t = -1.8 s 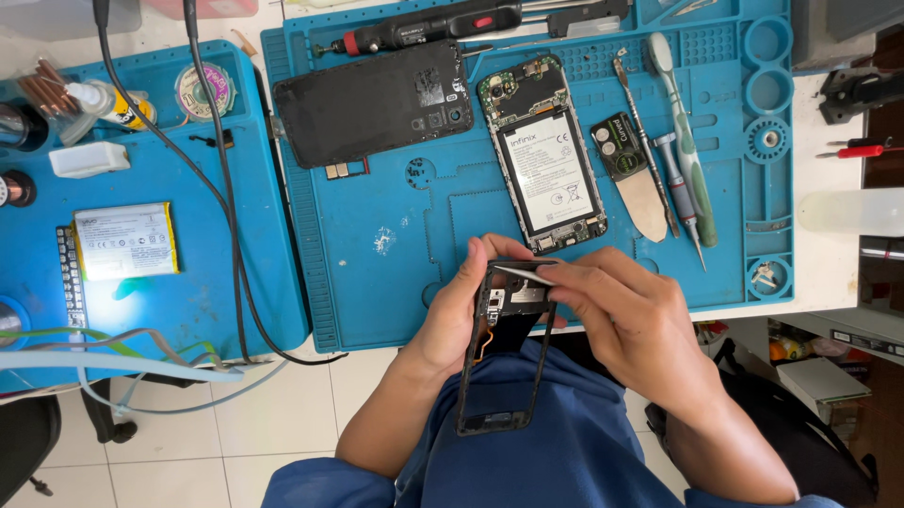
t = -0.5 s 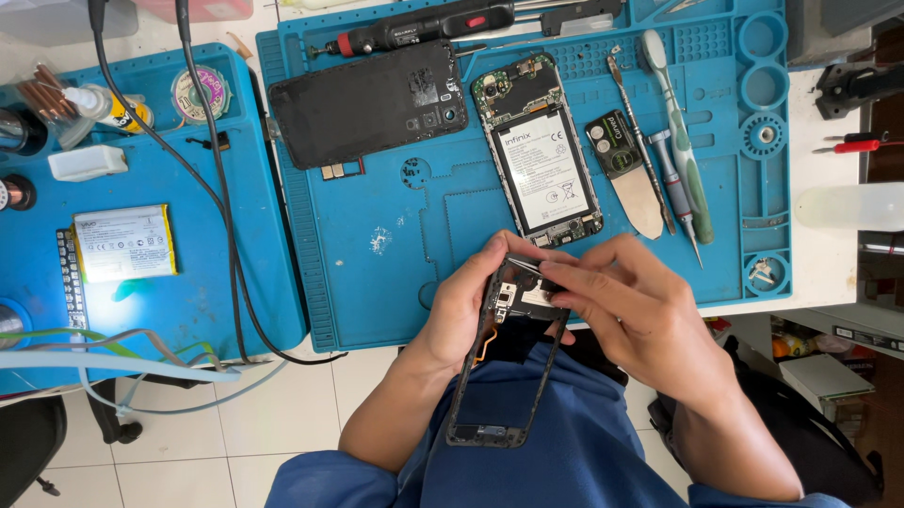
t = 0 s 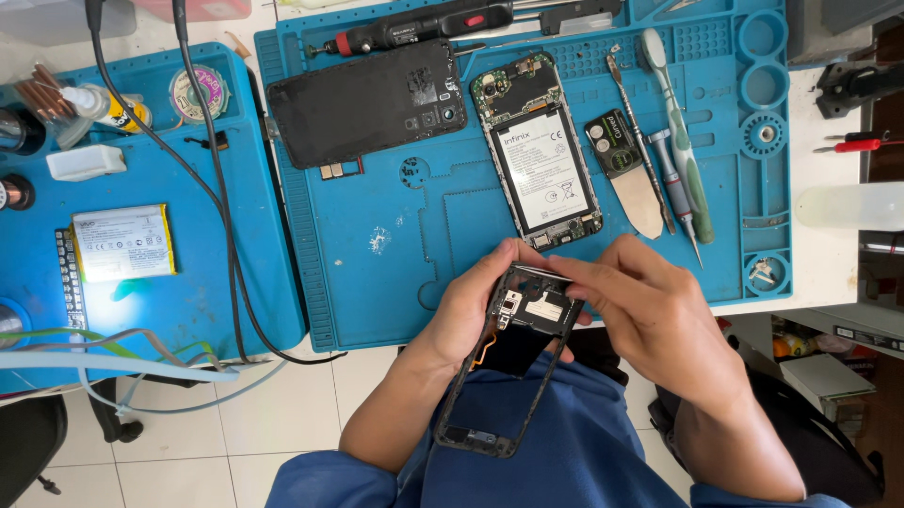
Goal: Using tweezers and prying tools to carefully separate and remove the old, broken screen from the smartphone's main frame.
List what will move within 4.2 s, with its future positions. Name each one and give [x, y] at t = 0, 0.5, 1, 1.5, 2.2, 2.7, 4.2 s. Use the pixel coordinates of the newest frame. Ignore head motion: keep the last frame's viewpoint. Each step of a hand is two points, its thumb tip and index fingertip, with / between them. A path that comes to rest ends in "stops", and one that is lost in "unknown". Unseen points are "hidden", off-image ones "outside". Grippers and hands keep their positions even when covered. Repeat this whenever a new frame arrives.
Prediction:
black phone mid-frame: [508, 357] [507, 362] [499, 358] [483, 360] [485, 355] [479, 355] [483, 333]
metal tweezers: [559, 277] [555, 282] [570, 273] [608, 257] [641, 227] [710, 221] [570, 257]
left hand: [515, 242]/[551, 270] [503, 235]/[550, 276] [505, 246]/[551, 262] [506, 278]/[538, 274] [504, 273]/[535, 271] [498, 272]/[528, 271] [505, 257]/[556, 238]
right hand: [587, 284]/[551, 258] [602, 288]/[553, 273] [584, 289]/[562, 260] [605, 255]/[593, 250] [656, 221]/[648, 233] [735, 208]/[802, 123] [568, 263]/[559, 246]

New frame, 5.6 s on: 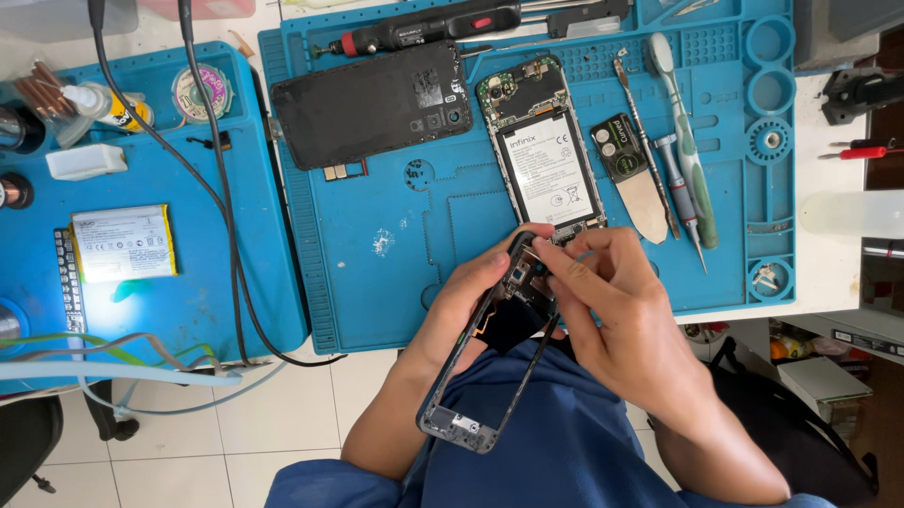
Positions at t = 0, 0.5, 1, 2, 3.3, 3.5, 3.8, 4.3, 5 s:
metal tweezers: [562, 258] [558, 265] [560, 261] [574, 252] [581, 273] [571, 268] [571, 269] [574, 270] [582, 281]
left hand: [510, 250]/[553, 230] [510, 256]/[557, 235] [509, 260]/[559, 236] [500, 259]/[559, 240] [509, 268]/[566, 249] stops
right hand: [563, 285]/[540, 242] [574, 283]/[558, 252] [595, 270]/[566, 258] [606, 253]/[576, 246] [588, 287]/[571, 261] [616, 261]/[565, 249] [603, 275]/[580, 263] [602, 271]/[575, 245] [588, 290]/[577, 269]

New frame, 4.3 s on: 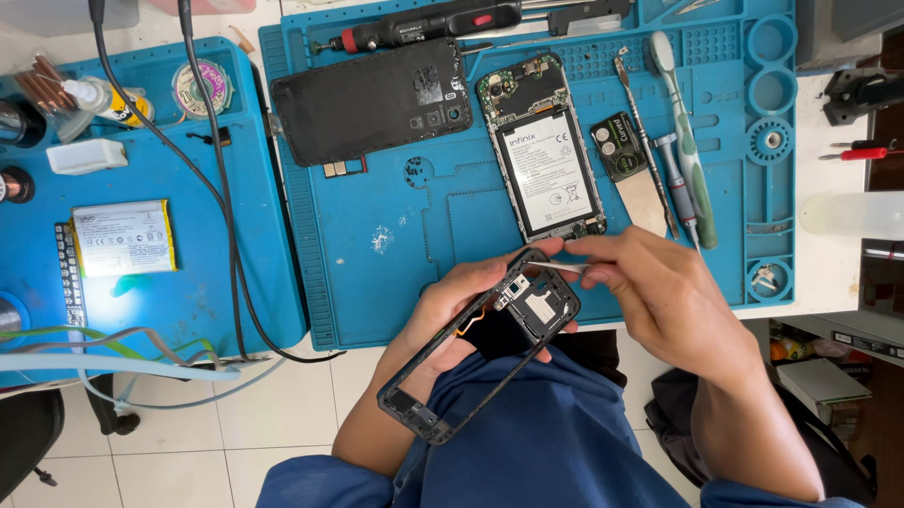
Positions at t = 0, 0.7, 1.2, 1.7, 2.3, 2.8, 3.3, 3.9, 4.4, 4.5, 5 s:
metal tweezers: [572, 268] [579, 279] [580, 277] [577, 282] [629, 241] [689, 209] outside [672, 231] [578, 267] stops
left hand: [503, 267]/[562, 243] [509, 265]/[561, 242] [509, 262]/[559, 238] [509, 261]/[559, 237] [502, 262]/[559, 235] [504, 263]/[559, 237] [503, 263]/[560, 241] [509, 257]/[568, 230] stops
right hand: [600, 270]/[572, 243] [585, 289]/[574, 267] [582, 290]/[574, 266] [576, 293]/[560, 265] [630, 242]/[620, 240] [702, 206]/[685, 205] [788, 218]/[795, 255] [677, 254]/[666, 208] [604, 279]/[566, 260] [603, 279]/[564, 262] [592, 280]/[554, 262]

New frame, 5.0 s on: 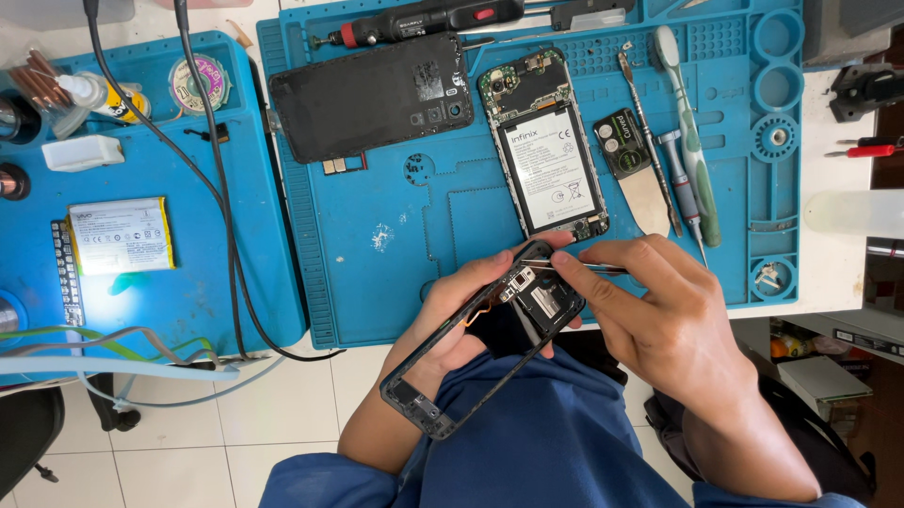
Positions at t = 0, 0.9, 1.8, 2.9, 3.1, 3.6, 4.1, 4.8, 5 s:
right hand: [595, 280]/[557, 261] [612, 272]/[553, 264] [604, 282]/[568, 268] [613, 264]/[571, 266] [621, 257]/[580, 257] [602, 277]/[579, 270] [590, 290]/[577, 276] stops

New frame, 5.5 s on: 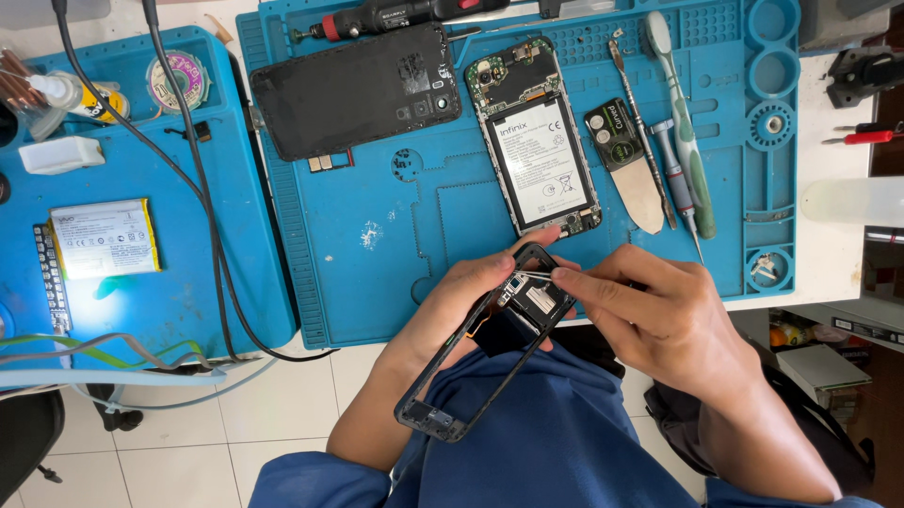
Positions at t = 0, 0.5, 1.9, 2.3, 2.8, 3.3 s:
black phone mid-frame: [487, 341] [488, 343] [478, 341] [483, 336] [484, 322] [482, 322]
left hand: [516, 257]/[559, 229] [518, 257]/[564, 235] [503, 249]/[560, 226] [497, 250]/[550, 223] [491, 244]/[538, 211] [491, 242]/[539, 209]
right hand: [588, 291]/[558, 278] [590, 284]/[555, 270] [598, 265]/[553, 259] [597, 258]/[561, 261] [574, 278]/[555, 259] [573, 265]/[537, 260]

